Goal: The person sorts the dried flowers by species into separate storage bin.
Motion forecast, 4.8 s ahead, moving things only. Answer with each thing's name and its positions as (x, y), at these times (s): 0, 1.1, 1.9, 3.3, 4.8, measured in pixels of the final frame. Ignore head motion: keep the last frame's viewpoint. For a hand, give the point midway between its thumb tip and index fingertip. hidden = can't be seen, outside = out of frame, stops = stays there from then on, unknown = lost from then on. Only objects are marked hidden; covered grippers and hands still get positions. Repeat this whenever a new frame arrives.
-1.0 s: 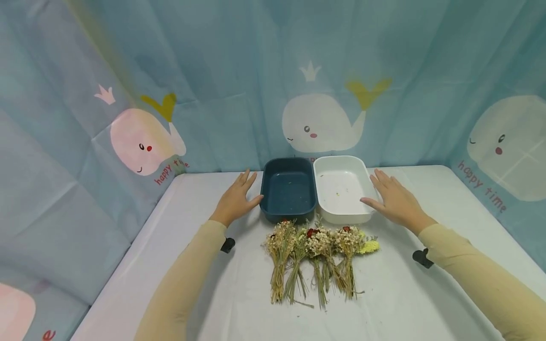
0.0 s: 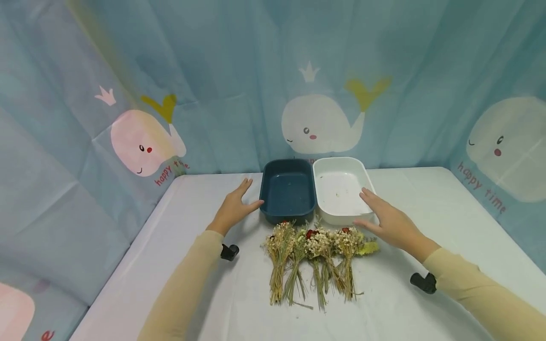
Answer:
right hand: (352, 208) (339, 240) (330, 254) (322, 263) (318, 263)

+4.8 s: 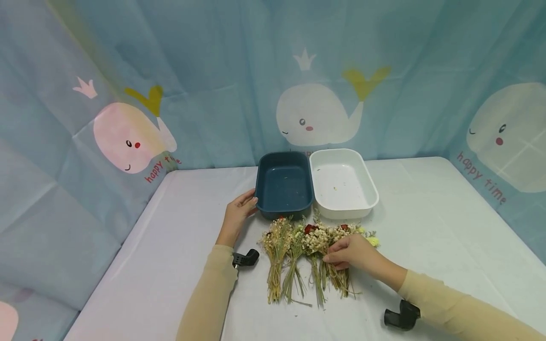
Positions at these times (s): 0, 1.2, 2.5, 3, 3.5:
white and red dried flower bunch: (322, 248) (321, 244) (324, 207) (328, 186) (330, 178)
right hand: (317, 260) (315, 254) (319, 216) (323, 194) (324, 183)

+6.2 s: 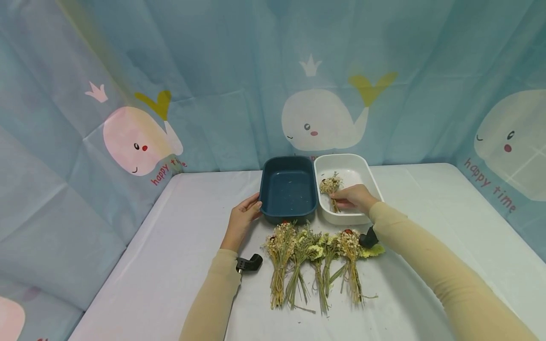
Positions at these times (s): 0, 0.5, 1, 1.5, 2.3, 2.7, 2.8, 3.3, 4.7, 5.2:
right hand: (324, 197) (325, 198) (327, 195) (334, 188) (346, 210) (351, 221) (352, 224) (359, 238) unknown

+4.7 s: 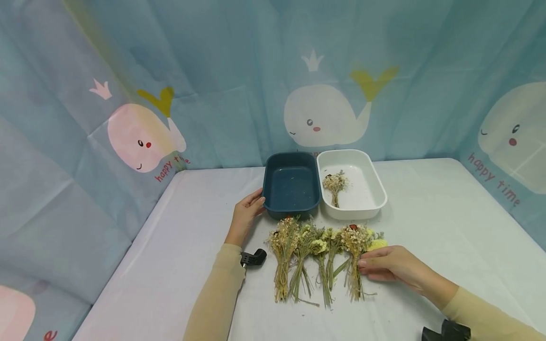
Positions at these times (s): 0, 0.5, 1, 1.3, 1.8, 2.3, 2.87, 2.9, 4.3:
white and red dried flower bunch: (355, 254) (355, 254) (355, 254) (356, 253) (357, 251) (361, 241) (357, 228) (357, 227) (344, 186)

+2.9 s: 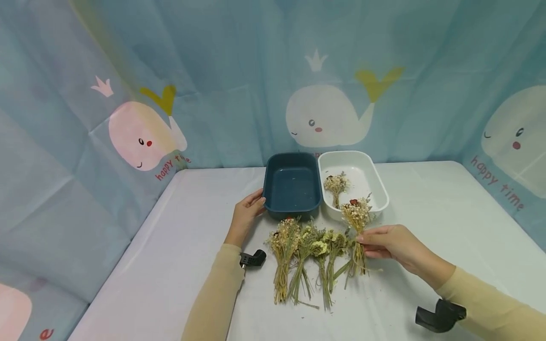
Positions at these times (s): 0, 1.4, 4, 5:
white and red dried flower bunch: (358, 228) (346, 187) stops
right hand: (350, 241) (339, 196) (336, 195) (341, 192)

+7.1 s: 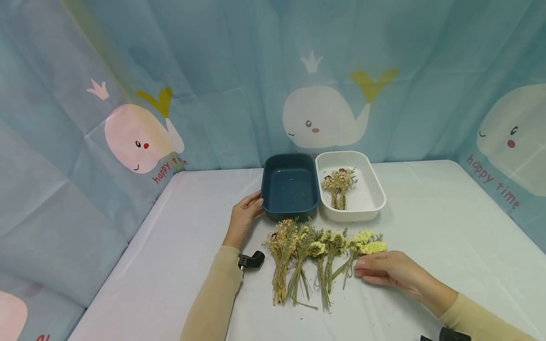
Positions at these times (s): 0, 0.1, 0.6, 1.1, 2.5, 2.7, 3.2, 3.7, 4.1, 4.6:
yellow dried flower bunch: (358, 251) (358, 251) (358, 251) (357, 249) (357, 240) (359, 239) (362, 233) (363, 226) (362, 219) (351, 212)
right hand: (350, 267) (348, 268) (341, 265) (339, 261) (334, 251) (337, 251) (344, 246) (346, 240) (347, 234) (342, 227)

